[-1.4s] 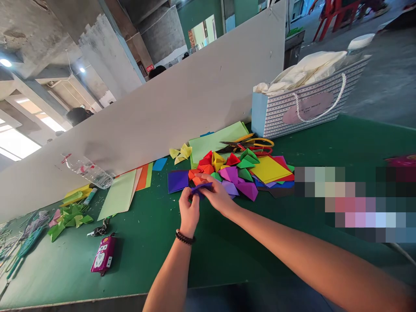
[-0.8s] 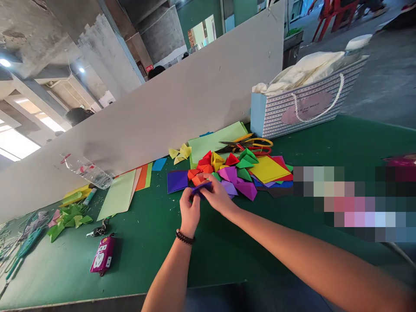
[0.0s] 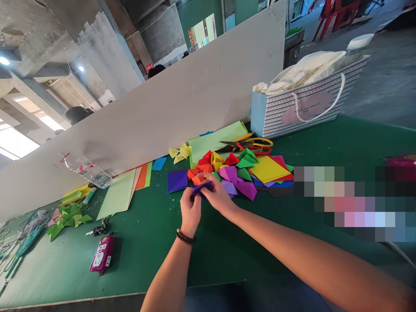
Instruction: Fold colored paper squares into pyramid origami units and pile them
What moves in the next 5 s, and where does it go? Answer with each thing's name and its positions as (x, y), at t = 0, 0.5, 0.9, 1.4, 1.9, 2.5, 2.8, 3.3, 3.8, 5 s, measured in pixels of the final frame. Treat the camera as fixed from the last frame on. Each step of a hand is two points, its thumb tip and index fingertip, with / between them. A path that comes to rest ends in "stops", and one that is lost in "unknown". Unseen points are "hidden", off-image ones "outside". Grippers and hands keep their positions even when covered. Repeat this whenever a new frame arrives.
dark purple folded origami unit: (202, 186) (200, 185) (200, 184) (194, 190) (194, 196) (199, 198) (199, 198) (199, 194) stops
dark purple paper square: (177, 180) (177, 180) (177, 180) (177, 180) (177, 180) (177, 180) (177, 180) (180, 184) (176, 183) (190, 172)
left hand: (197, 196)/(196, 200) (195, 193)/(196, 197) (194, 189)/(192, 187) (193, 200)/(189, 184) (201, 205)/(192, 185) (202, 205)/(197, 191) (199, 203)/(199, 193) (178, 196)/(173, 187) (173, 191)/(167, 187) (185, 181)/(185, 175)
right hand: (200, 188)/(197, 177) (197, 188)/(196, 176) (201, 184)/(194, 176) (205, 190)/(190, 185) (201, 192)/(193, 188) (204, 193)/(197, 194) (203, 194)/(197, 195) (218, 182)/(212, 189) (202, 195)/(199, 203) (199, 176)/(197, 177)

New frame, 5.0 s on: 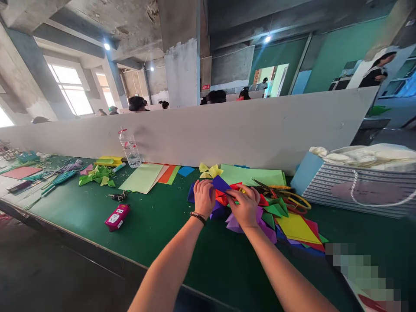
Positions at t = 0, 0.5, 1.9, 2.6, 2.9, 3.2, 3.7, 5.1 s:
dark purple paper square: (220, 186) (212, 188) (227, 195) (217, 205) (218, 238) stops
left hand: (213, 191)/(215, 187) (201, 193)/(193, 182) (221, 191)/(218, 192) (213, 207)/(210, 208) (207, 232)/(211, 233) (207, 237)/(210, 237) (220, 268)/(217, 249) (218, 259)/(207, 251)
right hand: (228, 194)/(226, 193) (223, 179)/(222, 181) (229, 199)/(232, 199) (231, 208)/(232, 201) (229, 235)/(219, 235) (225, 240)/(218, 238) (224, 232)/(228, 238) (215, 228)/(223, 236)

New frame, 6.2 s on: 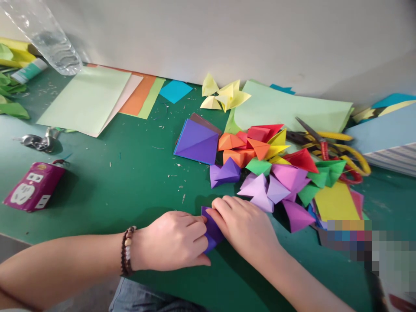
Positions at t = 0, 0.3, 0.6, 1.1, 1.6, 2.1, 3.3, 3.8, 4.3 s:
dark purple paper square: (212, 228) (212, 228) (213, 229) (212, 229) (211, 231) (217, 221) (217, 227) (214, 221) (213, 221)
left hand: (212, 266)/(196, 245) (210, 255)/(198, 243) (212, 256)/(205, 236) (212, 255)/(204, 235) (209, 255)/(203, 234) (206, 257)/(201, 236) (208, 283)/(206, 232) (215, 295)/(209, 235) (219, 295)/(209, 233)
right hand: (209, 207)/(220, 215) (210, 207)/(219, 215) (209, 207)/(219, 215) (209, 207)/(219, 216) (216, 218)/(215, 216) (213, 244)/(213, 251) (235, 246)/(233, 230) (226, 231)/(220, 216) (224, 231)/(217, 229)

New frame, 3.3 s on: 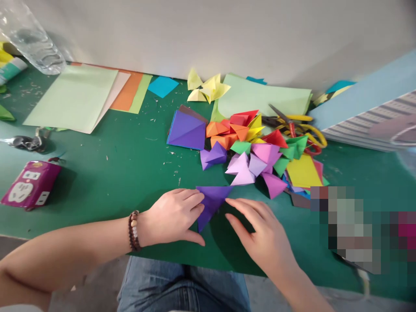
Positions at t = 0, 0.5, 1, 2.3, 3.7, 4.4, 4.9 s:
left hand: (206, 248)/(201, 208) (213, 258)/(203, 210) (216, 257)/(204, 209) (212, 246)/(205, 210) stops
right hand: (226, 215)/(223, 202) (217, 204)/(212, 192) (216, 203)/(210, 203) (220, 184)/(216, 185) (226, 175)/(219, 174) (218, 175)/(217, 177) (217, 186)/(215, 187)

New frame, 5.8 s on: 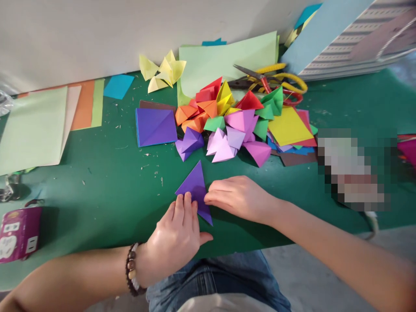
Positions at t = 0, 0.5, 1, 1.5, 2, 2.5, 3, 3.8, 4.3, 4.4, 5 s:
right hand: (207, 200)/(206, 202) (210, 216)/(212, 219) (221, 215)/(216, 215) (215, 196)/(216, 201) (210, 175)/(208, 176) (208, 165)/(206, 166) (205, 160)/(200, 158) (203, 178)/(203, 179) (206, 193)/(204, 194) (205, 189)/(204, 191) (202, 166)/(202, 170)

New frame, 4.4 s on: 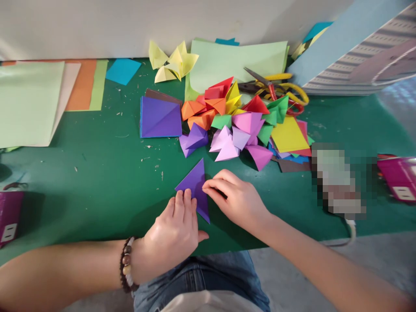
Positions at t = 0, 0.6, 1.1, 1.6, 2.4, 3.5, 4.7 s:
dark purple paper square: (196, 186) (196, 187) (196, 188) (196, 189) (197, 187) (220, 203) (214, 204)
left hand: (204, 231)/(194, 200) (204, 231)/(194, 200) (203, 230)/(194, 200) (204, 230)/(193, 201) (203, 230)/(193, 201) (213, 240)/(214, 209) (207, 232)/(207, 213)
right hand: (206, 187)/(203, 189) (205, 164)/(203, 167) (204, 158)/(203, 160) (204, 161)/(205, 158) (209, 194)/(218, 193) (233, 194)/(236, 199) (228, 199)/(221, 200)

